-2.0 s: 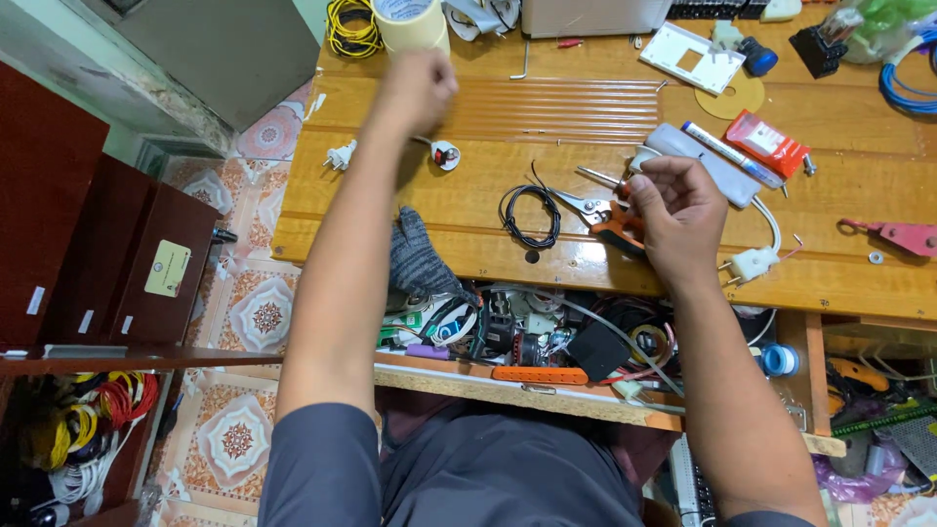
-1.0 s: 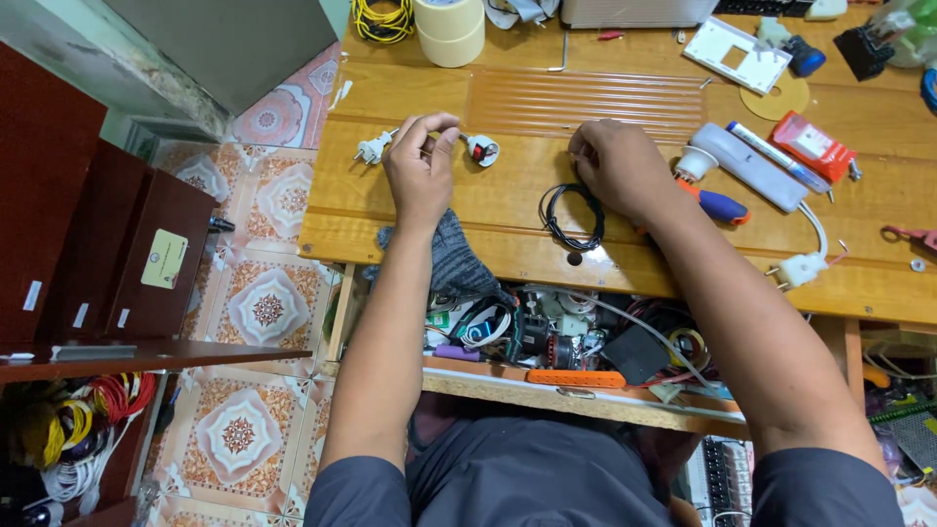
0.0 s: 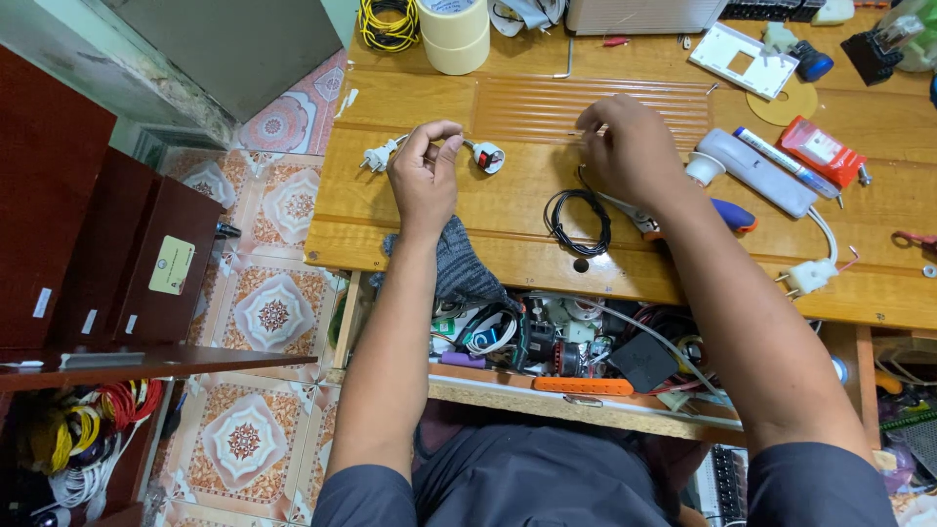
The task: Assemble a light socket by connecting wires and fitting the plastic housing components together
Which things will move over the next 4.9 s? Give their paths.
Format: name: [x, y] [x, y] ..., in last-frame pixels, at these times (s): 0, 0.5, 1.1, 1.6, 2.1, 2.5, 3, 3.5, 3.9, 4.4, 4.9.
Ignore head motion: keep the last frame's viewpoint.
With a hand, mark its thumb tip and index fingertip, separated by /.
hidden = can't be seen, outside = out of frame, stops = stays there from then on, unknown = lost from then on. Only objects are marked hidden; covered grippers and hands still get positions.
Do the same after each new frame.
left hand: [455, 135]/[458, 132] [465, 140]/[460, 130] [559, 205]/[558, 182] [527, 174]/[525, 166] [489, 184]/[499, 146] [550, 188]/[547, 158] [578, 220]/[583, 210] [555, 197]/[556, 185] stops
right hand: [594, 137]/[582, 132] [672, 97]/[673, 91] [560, 213]/[555, 199] [594, 208]/[590, 196] [632, 186]/[630, 184] [600, 208]/[602, 203] [581, 223]/[580, 219] [608, 188]/[605, 172] [600, 181]/[596, 174] [613, 169]/[607, 167] [582, 174]/[587, 167]

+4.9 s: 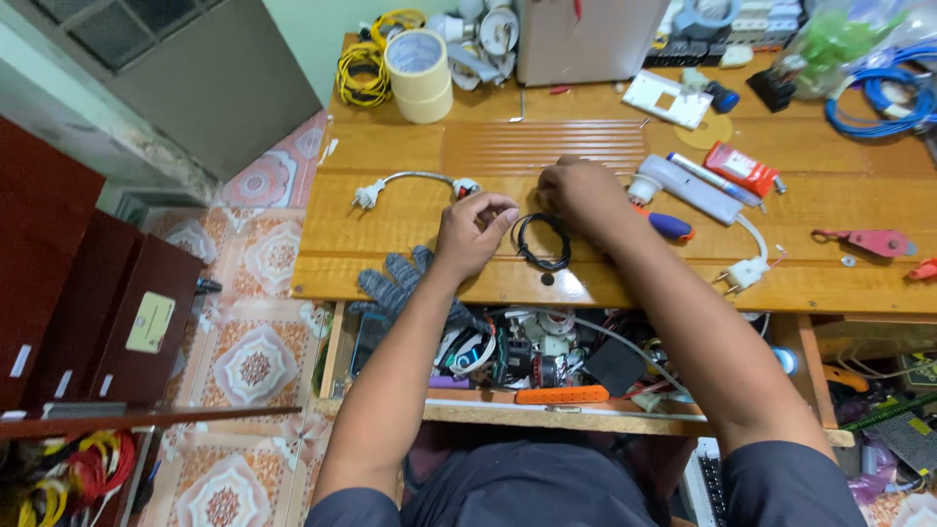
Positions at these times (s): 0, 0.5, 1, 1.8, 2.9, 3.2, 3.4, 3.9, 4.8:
white round lamp socket body: [643, 189] [645, 180] [647, 170] [547, 234] [547, 234] [546, 239] [545, 240] [544, 234] [554, 264]
left hand: [514, 211]/[515, 205] [511, 211]/[510, 205] [509, 217]/[506, 213] [536, 229]/[534, 222] [544, 226]/[542, 217] [541, 231]/[541, 225] [539, 229]/[539, 225] [530, 221]/[531, 221] [545, 247]/[551, 249]
right hand: [541, 196]/[544, 190] [602, 161]/[611, 160] [639, 189]/[644, 184] [567, 226]/[564, 229] [560, 240]/[570, 239] [558, 242]/[566, 239] [564, 234]/[565, 235] [551, 245]/[556, 216] [562, 236]/[550, 226]

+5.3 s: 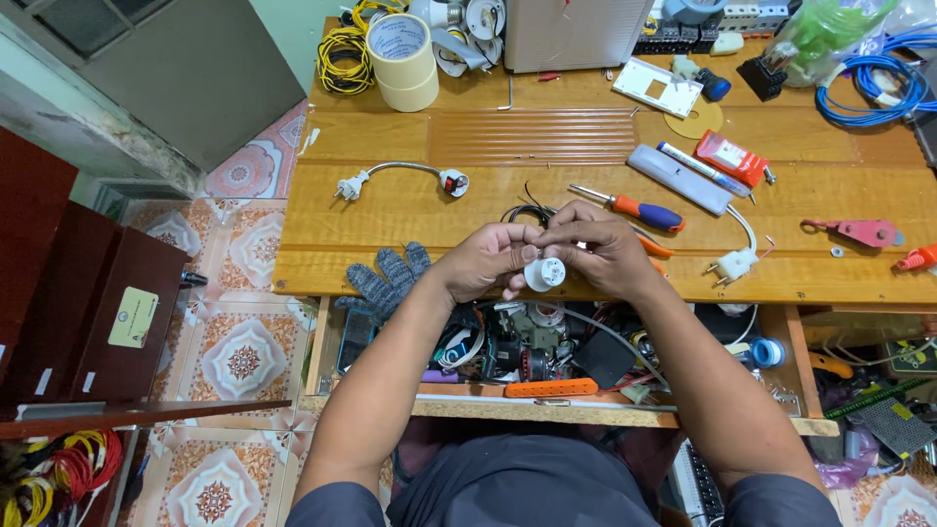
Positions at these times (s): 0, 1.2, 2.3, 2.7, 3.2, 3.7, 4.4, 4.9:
white round lamp socket body: [545, 272] [542, 244] [540, 238] stops
left hand: [538, 251]/[547, 251] [532, 227]/[537, 222] [529, 224]/[535, 218] [533, 223]/[538, 217] [532, 222]/[538, 217] [531, 224]/[537, 218] [524, 215]/[532, 212] [525, 215]/[527, 209]
right hand: [543, 248]/[536, 239] [563, 223]/[563, 222] [568, 226]/[561, 214] [562, 237]/[557, 215] [558, 233]/[553, 214] [555, 238]/[550, 214] [552, 247]/[547, 213] [539, 250]/[537, 208]

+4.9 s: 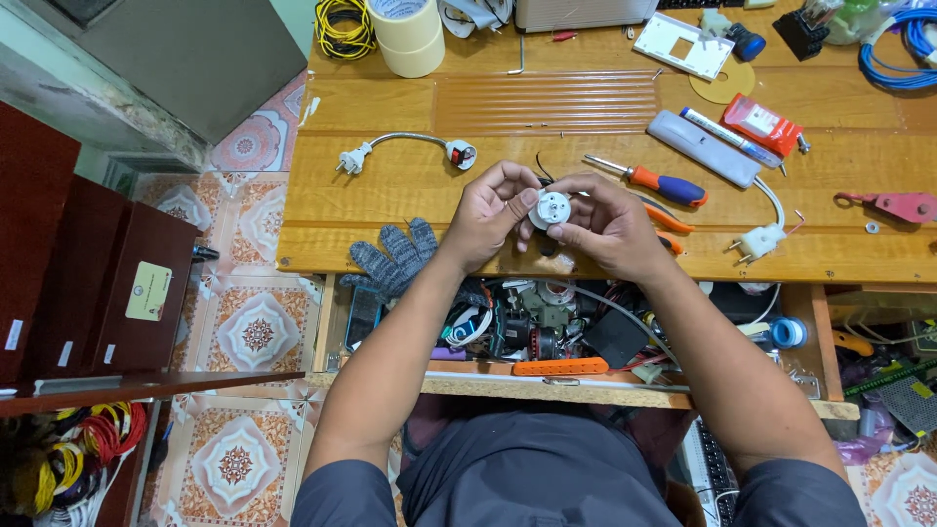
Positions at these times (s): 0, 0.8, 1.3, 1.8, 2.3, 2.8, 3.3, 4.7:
white socket cap with red switch, flexible neck and plug: [461, 154] [462, 154] [472, 145] [490, 139] [481, 142] [476, 140] [484, 139] [554, 183]
white round lamp socket body: [550, 209] [570, 189] [580, 183] [589, 180] [593, 177] [591, 178] [589, 180] [599, 193]
left hand: [536, 190]/[538, 184] [443, 170]/[463, 126] [474, 158]/[475, 126] [514, 167]/[503, 102] [496, 159]/[490, 129] [496, 150]/[493, 136] [504, 156]/[492, 132] [570, 208]/[569, 165]
right hand: [550, 227]/[548, 183] [562, 206]/[575, 168] [567, 199]/[584, 163] [580, 196]/[595, 159] [581, 194]/[599, 155] [580, 196]/[597, 156] [576, 196]/[595, 159] [586, 199]/[609, 174]

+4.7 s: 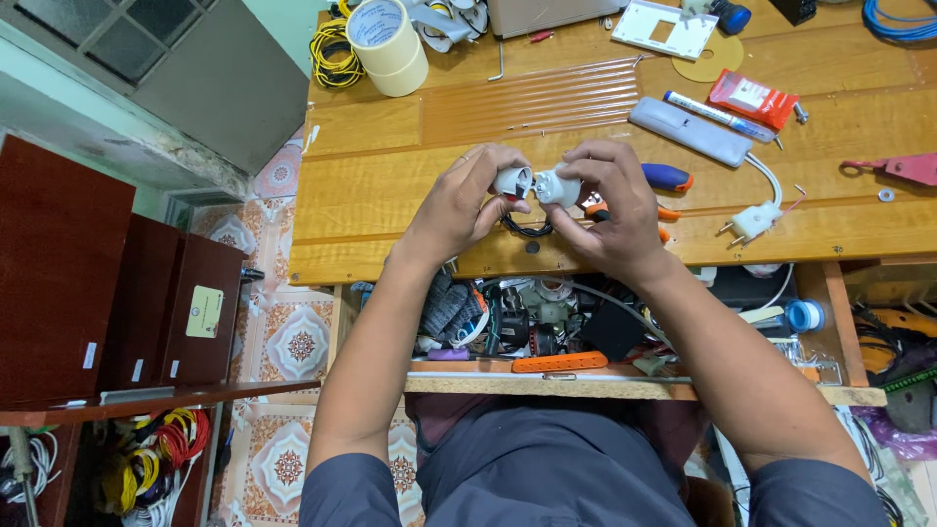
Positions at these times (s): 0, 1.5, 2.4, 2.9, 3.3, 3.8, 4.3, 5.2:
white socket cap with red switch, flexible neck and plug: [512, 181] [521, 180] [526, 181] [528, 183] stops
left hand: [534, 204]/[526, 163] [541, 198]/[536, 160] [545, 203]/[541, 162] [547, 203]/[544, 164] [548, 200]/[542, 159] [545, 200]/[545, 157] [546, 201]/[547, 157] [552, 202]/[554, 159]

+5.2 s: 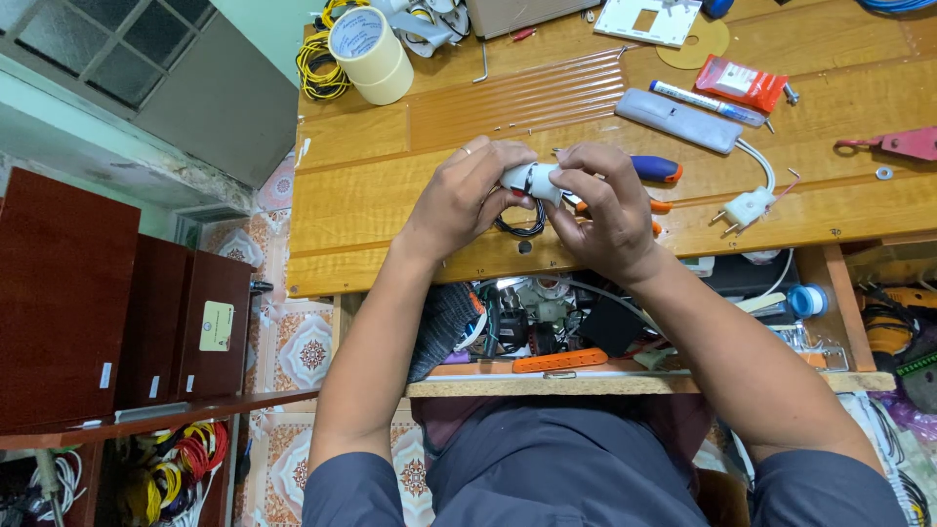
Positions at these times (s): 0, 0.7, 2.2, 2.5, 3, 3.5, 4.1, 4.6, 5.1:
white socket cap with red switch, flexible neck and plug: [517, 177] [515, 180] [522, 189] [519, 192] [514, 198] [523, 171] [537, 161] [508, 156] [466, 170]
white round lamp socket body: [543, 181] [543, 183] [546, 178] [544, 181] [538, 188] [536, 181] [546, 178] [551, 166] [578, 147]
left hand: [537, 200]/[535, 157] [534, 202]/[532, 161] [543, 205]/[539, 160] [543, 208]/[537, 165] [537, 212]/[532, 169] [520, 198]/[519, 161] [520, 174]/[526, 153] [513, 175]/[527, 138] [491, 197]/[485, 143]
right hand: [542, 188]/[552, 174] [543, 190]/[550, 179] [542, 187]/[542, 165] [541, 190]/[544, 168] [534, 198]/[536, 174] [533, 195]/[539, 164] [533, 189]/[555, 155] [542, 187]/[560, 150] [574, 171]/[587, 131]

